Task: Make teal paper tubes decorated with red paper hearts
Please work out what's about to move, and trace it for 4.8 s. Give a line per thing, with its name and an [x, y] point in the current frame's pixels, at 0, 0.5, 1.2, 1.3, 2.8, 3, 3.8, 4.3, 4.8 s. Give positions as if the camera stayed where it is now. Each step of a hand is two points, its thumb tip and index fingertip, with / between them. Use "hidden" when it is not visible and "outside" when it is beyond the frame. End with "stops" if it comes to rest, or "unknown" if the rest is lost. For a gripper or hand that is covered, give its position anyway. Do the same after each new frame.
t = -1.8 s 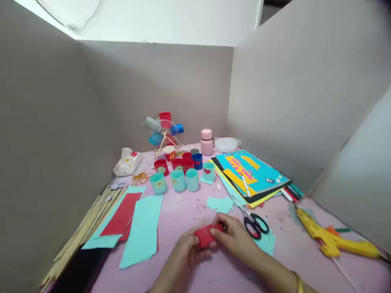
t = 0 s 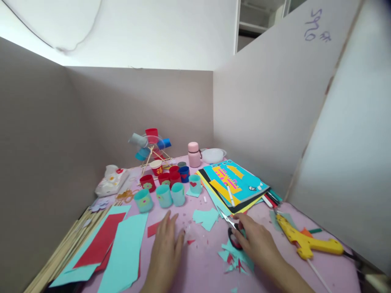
black-handled scissors: [233, 227] [247, 208] [253, 208] [245, 212] [223, 217] [227, 216] [224, 243] [227, 242] [225, 248]
teal paper tube with red heart: [195, 185] [195, 185] [195, 185] [195, 185] [195, 185] [196, 182] [201, 225] [207, 278] [202, 287]
pile of teal and red paper scraps: [236, 257] [246, 246] [248, 245] [244, 246] [258, 235] stops
left hand: [179, 231]/[176, 216] [243, 286]/[232, 245] [227, 274]/[236, 245] [226, 281]/[232, 241] [200, 188]/[200, 179] [206, 185]/[203, 181] unknown
right hand: [235, 229]/[231, 222] [249, 215]/[247, 204] [254, 207]/[253, 202] [247, 212]/[245, 205] [225, 217]/[223, 216] [229, 218]/[226, 217] [214, 252]/[218, 237] [219, 253]/[219, 236] [218, 262]/[218, 242]

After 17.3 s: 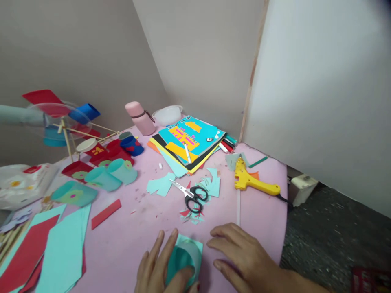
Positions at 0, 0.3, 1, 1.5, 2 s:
teal paper tube with red heart: hidden [179, 271] [172, 286] [174, 284] [171, 292]
right hand: [219, 258]/[207, 248] [220, 270]/[209, 231] [171, 274]/[151, 269] [178, 274]/[151, 274] [167, 284]/[153, 268]

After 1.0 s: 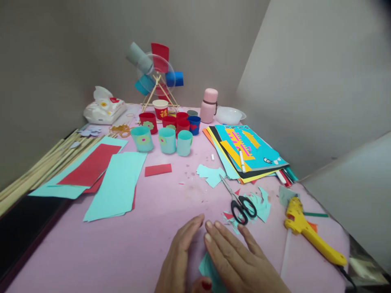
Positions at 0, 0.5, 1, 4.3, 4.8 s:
teal paper tube with red heart: [211, 269] [218, 269] [217, 276] [221, 219] [211, 232]
left hand: [203, 277]/[197, 223] [197, 270]/[193, 222] [194, 256]/[193, 220] unknown
right hand: [219, 259]/[202, 241] [231, 265]/[208, 246] [229, 267]/[207, 241] [252, 206]/[225, 192] [242, 221]/[217, 197]

